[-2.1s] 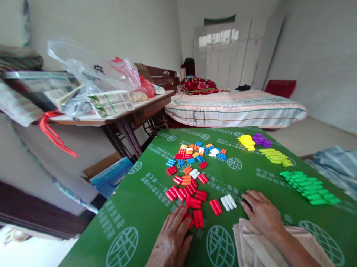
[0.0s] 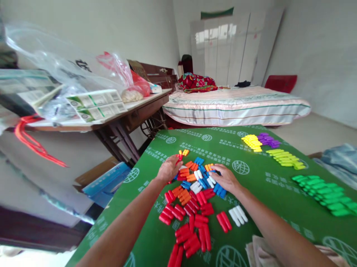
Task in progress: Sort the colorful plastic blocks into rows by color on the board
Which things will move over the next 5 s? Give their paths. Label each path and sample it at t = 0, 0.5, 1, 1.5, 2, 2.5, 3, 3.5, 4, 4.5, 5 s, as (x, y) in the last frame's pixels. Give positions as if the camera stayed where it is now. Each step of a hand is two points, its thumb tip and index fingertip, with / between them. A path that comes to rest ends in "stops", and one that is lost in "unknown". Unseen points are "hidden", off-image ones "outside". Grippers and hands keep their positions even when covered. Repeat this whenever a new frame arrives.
blue three-peg block: (199, 161) (199, 161) (199, 161) (199, 161) (199, 161) (199, 161) (199, 161) (199, 161) (196, 159) (213, 148) (228, 140)
white three-peg block: (211, 179) (212, 181) (217, 184) stops
left hand: (183, 165)/(181, 159) (176, 174)/(174, 168) (163, 168)/(158, 164) (165, 170)/(158, 166) (166, 167)/(159, 166) (166, 167)/(158, 166) (166, 167)/(159, 167) (165, 167)/(158, 166) (164, 167)/(157, 165) stops
right hand: (210, 173)/(208, 169) (217, 180)/(212, 176) (227, 175)/(225, 175) (228, 181)/(225, 180) (228, 178)/(225, 178) (227, 177)/(225, 177) (215, 176)/(213, 175) (217, 179)/(214, 178) (198, 160)/(197, 159) (216, 148)/(216, 148) (228, 141)/(230, 143)

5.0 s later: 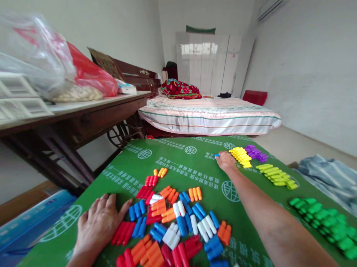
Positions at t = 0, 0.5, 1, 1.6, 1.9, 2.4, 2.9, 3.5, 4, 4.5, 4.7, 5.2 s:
blue two-peg block: (199, 211) (199, 211) (199, 211) (205, 196) (222, 184) (225, 169) (223, 161) stops
small blue block: (214, 220) (214, 220) (214, 220) (214, 220) (214, 220) (214, 220) (214, 220) (214, 220) (215, 216) (221, 184) (224, 172) (226, 166)
right hand: (216, 157)/(219, 158) (208, 171)/(210, 168) (206, 215)/(205, 210) (207, 200)/(206, 198) (220, 178)/(224, 181) (222, 170)/(228, 174) (221, 161)/(228, 164) (221, 169)/(225, 168) (217, 221)/(213, 221) (228, 188)/(219, 184) (231, 174)/(223, 173) (233, 167)/(230, 167)

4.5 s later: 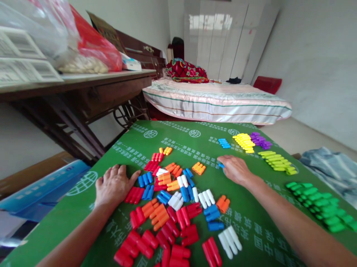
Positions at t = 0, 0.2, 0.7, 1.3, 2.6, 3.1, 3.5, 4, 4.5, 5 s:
small blue block: (221, 165) (225, 154) (227, 149) stops
blue two-peg block: (212, 213) (212, 213) (212, 213) (212, 213) (210, 215) (232, 154) stops
white single-peg block: (195, 194) (195, 194) (195, 194) (195, 194) (195, 194) (195, 194) (195, 194) (195, 194) (195, 194) (202, 188)
right hand: (227, 168)/(218, 165) (231, 157)/(223, 156) (233, 151)/(230, 151) (223, 150)/(230, 147) (218, 219)/(215, 220) (235, 158)/(231, 155) (234, 155)/(231, 154) (235, 154)/(233, 154) (206, 177)/(206, 178) (191, 195)/(187, 193)

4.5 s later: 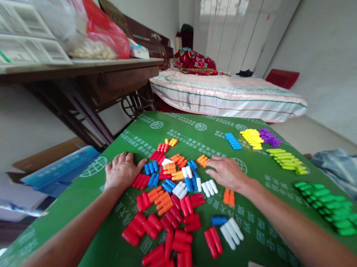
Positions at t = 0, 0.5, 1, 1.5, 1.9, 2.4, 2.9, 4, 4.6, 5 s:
blue two-peg block: (191, 184) (192, 182) (217, 175) (233, 169) (235, 167) (232, 134) (230, 135) (230, 134) (218, 139) (218, 140)
white three-peg block: (210, 188) (214, 189) (218, 189) stops
white single-peg block: (199, 185) (205, 180) (210, 175) stops
right hand: (209, 169)/(209, 170) (194, 185)/(191, 183) (221, 176)/(220, 171) (237, 170)/(238, 167) (234, 171)/(233, 166) (231, 137)/(232, 133) (230, 138)/(231, 133) (233, 137)/(232, 134) (219, 138)/(220, 137) (229, 134)/(227, 131)

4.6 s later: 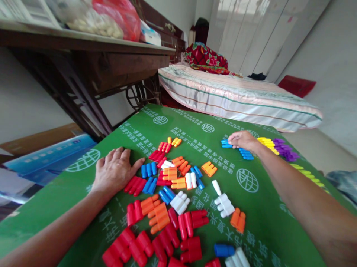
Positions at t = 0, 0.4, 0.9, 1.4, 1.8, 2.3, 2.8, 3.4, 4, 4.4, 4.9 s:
blue two-peg block: (248, 157) (248, 157) (248, 157) (248, 157) (252, 164) (252, 168) (253, 168) (256, 172) (258, 179) stops
right hand: (227, 143)/(228, 142) (239, 140)/(237, 136) (235, 144)/(233, 140) (241, 150)/(238, 141) (248, 172)/(245, 157) (249, 173)/(246, 158) (250, 173)/(247, 158) (252, 178)/(249, 163) (248, 164)/(248, 159) (243, 164)/(244, 169) (223, 146)/(221, 144)

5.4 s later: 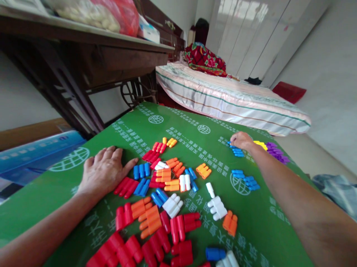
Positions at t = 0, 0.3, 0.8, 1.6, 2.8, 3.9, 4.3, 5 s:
right hand: (231, 144)/(230, 144) (233, 146)/(233, 145) (238, 143)/(237, 142) (247, 183)/(245, 172) (241, 164)/(237, 158) (247, 171)/(245, 164) (253, 190)/(246, 180) (254, 188)/(247, 178)

